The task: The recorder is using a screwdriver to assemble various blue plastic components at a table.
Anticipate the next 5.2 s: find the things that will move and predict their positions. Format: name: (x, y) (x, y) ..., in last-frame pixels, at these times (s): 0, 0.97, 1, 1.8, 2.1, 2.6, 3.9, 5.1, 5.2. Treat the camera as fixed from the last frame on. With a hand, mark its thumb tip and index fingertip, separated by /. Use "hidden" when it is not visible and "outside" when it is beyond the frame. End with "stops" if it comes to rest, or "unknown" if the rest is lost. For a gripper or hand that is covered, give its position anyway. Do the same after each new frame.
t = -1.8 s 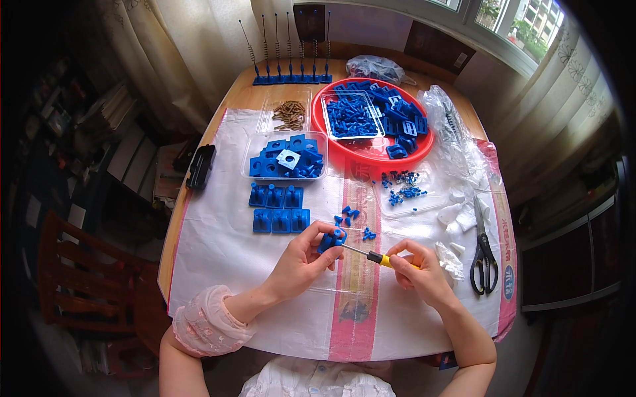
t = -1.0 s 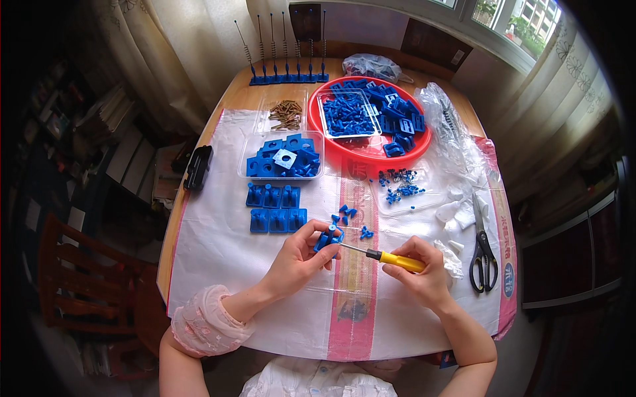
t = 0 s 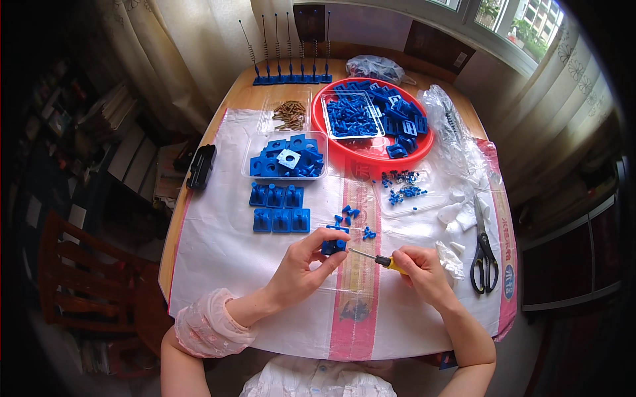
blue plastic bracket assembly: (334, 243) (239, 218) (238, 218) (245, 220) stops
blue plastic bracket assembly: (258, 195) (258, 195) (258, 195) (259, 195) (254, 188) (321, 240) (333, 250) stops
left hand: (344, 255)/(347, 239) (239, 215)/(238, 209) (239, 215)/(238, 209) (254, 186)/(251, 178) (250, 178)/(247, 173) (318, 224)/(319, 220) (336, 245)/(336, 229) (339, 252)/(350, 240) (339, 254)/(350, 242)

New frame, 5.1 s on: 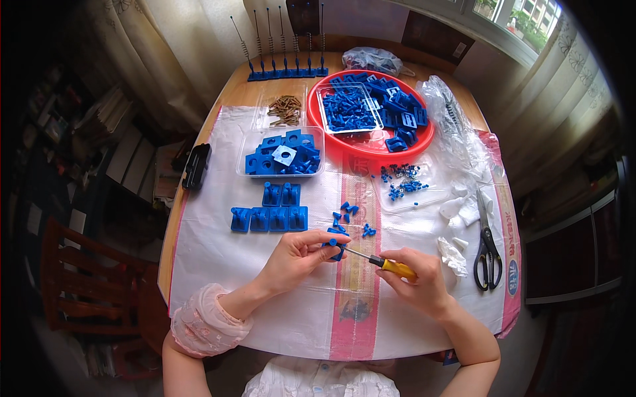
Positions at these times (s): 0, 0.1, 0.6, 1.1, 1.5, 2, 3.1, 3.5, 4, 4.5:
right hand: (381, 271)/(385, 257) (381, 273)/(383, 256) (384, 268)/(393, 259) (385, 267)/(390, 258) (385, 270)/(395, 259) (382, 277)/(387, 272) (382, 270)/(388, 256) (381, 273)/(389, 263) (382, 270)/(390, 259) (381, 271)/(383, 265)

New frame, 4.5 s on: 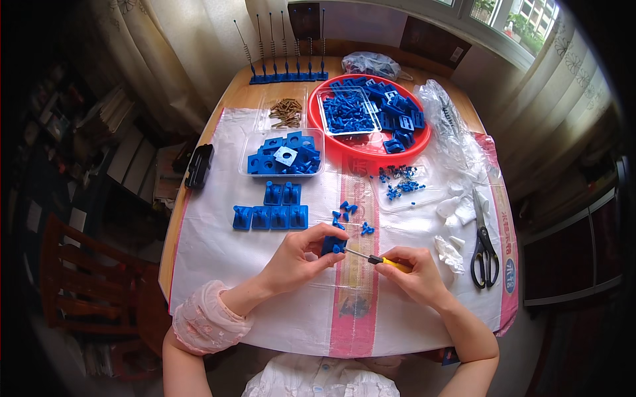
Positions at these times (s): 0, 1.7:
blue plastic bracket assembly: (334, 245) (253, 195)
left hand: (343, 258)/(347, 240) (249, 191)/(245, 186)

